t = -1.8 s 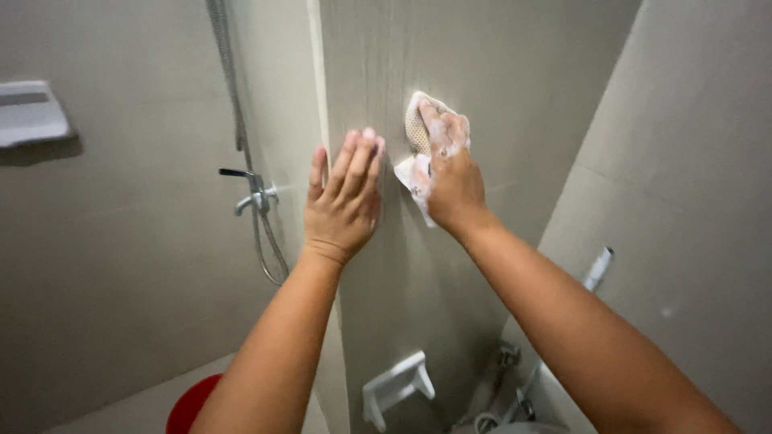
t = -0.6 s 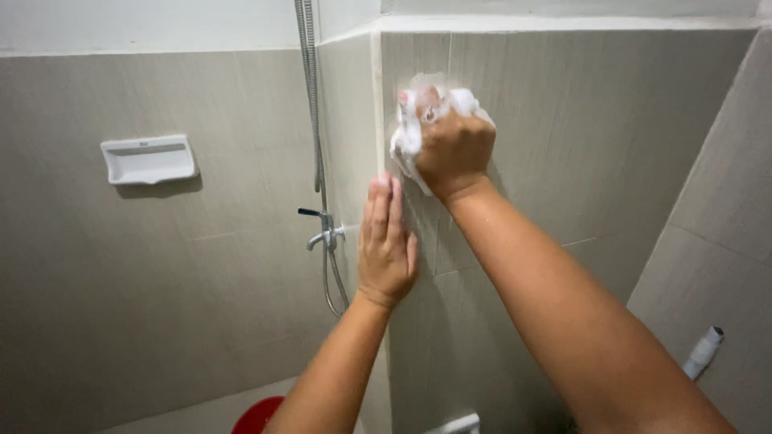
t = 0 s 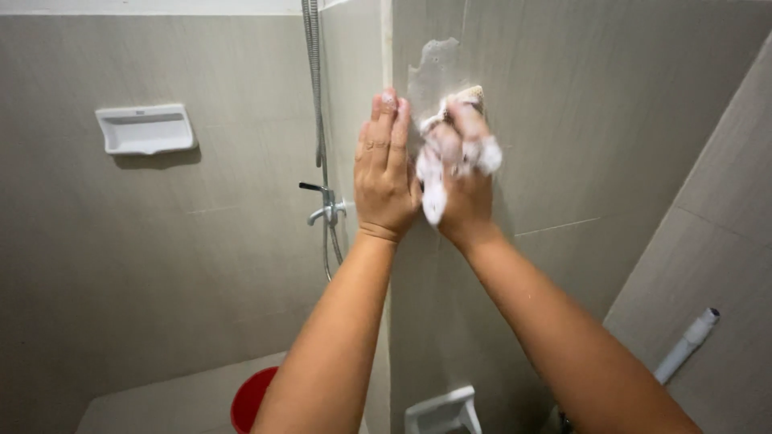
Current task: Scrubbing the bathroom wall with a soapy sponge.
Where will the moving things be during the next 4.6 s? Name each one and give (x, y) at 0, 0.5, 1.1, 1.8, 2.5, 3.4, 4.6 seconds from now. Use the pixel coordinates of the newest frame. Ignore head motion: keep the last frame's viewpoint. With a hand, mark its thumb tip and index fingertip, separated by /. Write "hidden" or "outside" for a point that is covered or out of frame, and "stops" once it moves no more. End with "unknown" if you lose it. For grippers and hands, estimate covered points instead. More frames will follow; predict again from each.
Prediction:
soapy beige mesh sponge cloth: (456, 133) (458, 42) (456, 212) (526, 34) (527, 57) (499, 54) (531, 46)
left hand: (408, 152)/(401, 102) (408, 162)/(403, 105) (449, 175)/(440, 120) (454, 166)/(454, 111) (452, 170)/(462, 115) (452, 176)/(458, 118) (442, 179)/(448, 124)
right hand: (423, 151)/(433, 128) (409, 62)/outside (416, 241)/(421, 198) (480, 63)/(502, 2) (481, 90)/(505, 32) (468, 90)/(479, 32) (484, 79)/(525, 21)

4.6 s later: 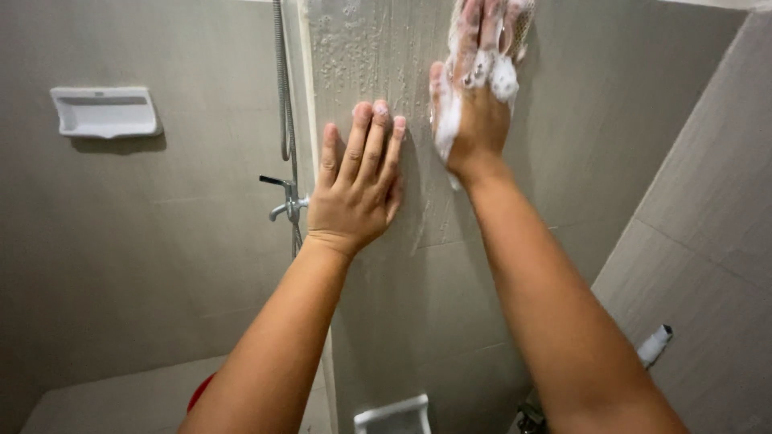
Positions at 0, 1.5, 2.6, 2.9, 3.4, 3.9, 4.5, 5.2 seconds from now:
soapy beige mesh sponge cloth: (485, 42) (514, 120) (447, 164) (499, 54) (491, 111) (512, 30) (511, 6) (491, 154)
left hand: (395, 172)/(398, 117) (469, 176)/(480, 119) (410, 148)/(419, 94) (441, 149)/(445, 81) (448, 142)/(456, 82) (446, 140)/(454, 76) (451, 144)/(457, 78) (457, 149)/(468, 89)
right hand: (441, 73)/(477, 17) (495, 120)/(507, 112) (425, 193)/(438, 154) (482, 100)/(488, 50) (474, 141)/(490, 99) (501, 75)/outside (497, 40)/outside (478, 175)/(486, 132)

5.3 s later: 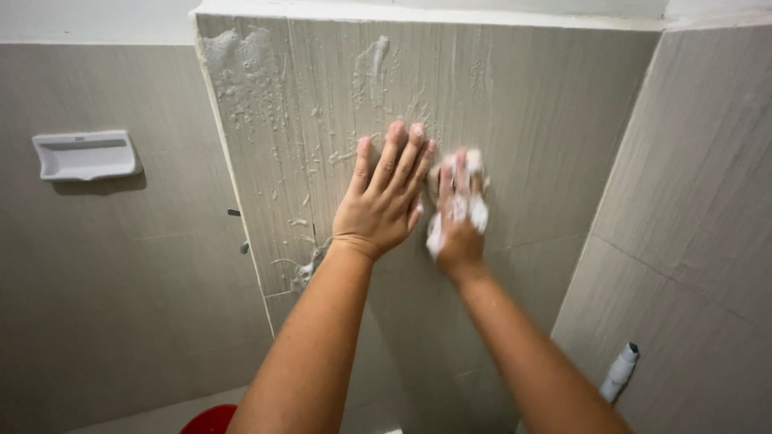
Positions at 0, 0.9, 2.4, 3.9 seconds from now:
soapy beige mesh sponge cloth: (457, 183) (465, 188) (468, 149) (541, 169)
left hand: (422, 199)/(427, 141) (407, 223)/(422, 171) (450, 190)/(434, 130) (514, 164)/(519, 107)
right hand: (450, 206)/(450, 164) (449, 215)/(458, 171) (444, 178)/(454, 131) (514, 179)/(541, 145)

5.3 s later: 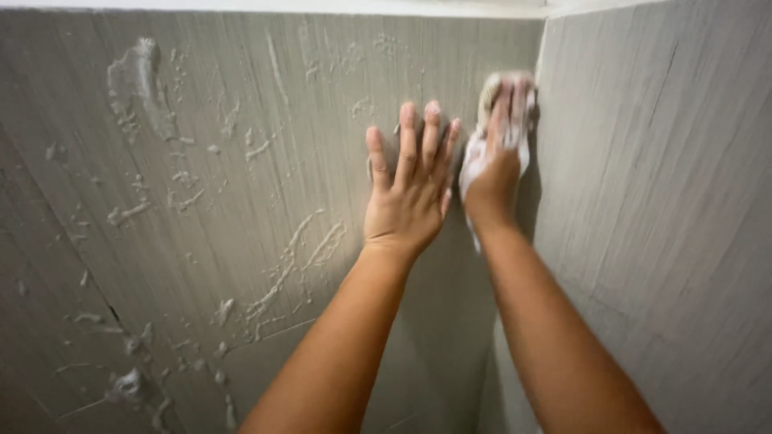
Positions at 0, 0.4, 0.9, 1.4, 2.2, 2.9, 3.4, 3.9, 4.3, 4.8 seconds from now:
soapy beige mesh sponge cloth: (504, 111) (498, 235) (508, 220) (500, 305) (498, 296) (493, 322) (481, 272) (500, 291) (454, 258) (439, 318)
left hand: (450, 179)/(453, 120) (451, 228)/(462, 179) (460, 274)/(471, 228) (455, 330)/(462, 287) (447, 338)/(450, 290) (443, 368)/(451, 323) (444, 372)/(443, 317) (430, 354)/(431, 307) (422, 349)/(416, 306) (405, 358)/(397, 322)
right hand: (485, 135)/(506, 83) (488, 240)/(509, 214) (501, 227)/(520, 208) (493, 299)/(511, 299) (489, 303)/(498, 277) (494, 316)/(487, 310) (475, 287)/(489, 258) (508, 279)/(513, 271) (452, 281)/(453, 244) (420, 327)/(424, 308)

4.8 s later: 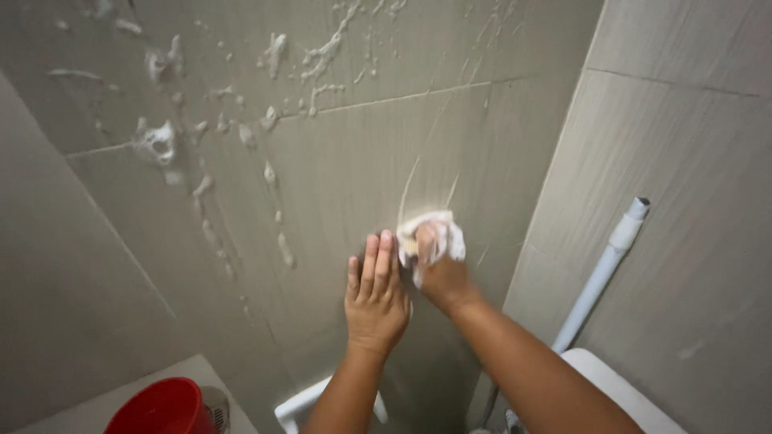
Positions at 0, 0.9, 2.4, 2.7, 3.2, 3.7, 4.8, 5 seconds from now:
soapy beige mesh sponge cloth: (431, 237) (435, 177) (365, 267) (345, 181) (320, 241) (309, 253) (238, 169) (204, 168)
left hand: (399, 275)/(390, 240) (378, 267)/(367, 219) (325, 303)/(306, 259) (302, 302)/(296, 261) (270, 303)/(253, 262) (254, 310)/(247, 272) (236, 306)/(190, 266) (210, 317)/(177, 276)
right hand: (412, 248)/(416, 228) (427, 186)/(429, 158) (354, 285)/(340, 273) (333, 198)/(321, 178) (315, 262)/(291, 245) (296, 276)/(283, 258) (231, 194)/(204, 163) (210, 189)/(164, 153)

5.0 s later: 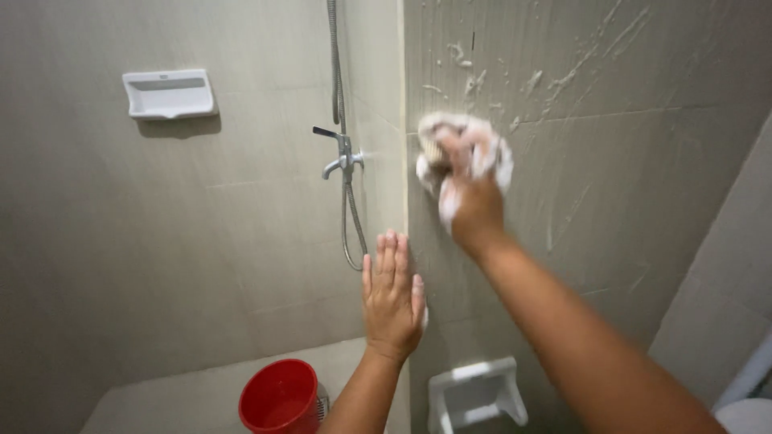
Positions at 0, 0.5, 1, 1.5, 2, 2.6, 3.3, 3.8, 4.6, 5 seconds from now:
soapy beige mesh sponge cloth: (461, 151) (448, 276) (458, 237) (460, 169) (477, 91) (477, 155) (482, 273) (499, 303) (498, 398) outside
left hand: (415, 279)/(401, 237) (427, 316)/(409, 270) (433, 285)/(419, 238) (433, 229)/(420, 173) (442, 164)/(427, 96) (448, 210)/(434, 166) (449, 306)/(446, 265) (446, 334)/(452, 284) (430, 406)/(429, 335) outside/(436, 377)
right hand: (455, 170)/(440, 133) (429, 297)/(425, 272) (445, 257)/(439, 222) (445, 191)/(438, 156) (464, 111)/(447, 73) (467, 179)/(457, 148) (479, 290)/(464, 261) (493, 328)/(477, 295) (509, 414)/(488, 377) outside/(502, 423)

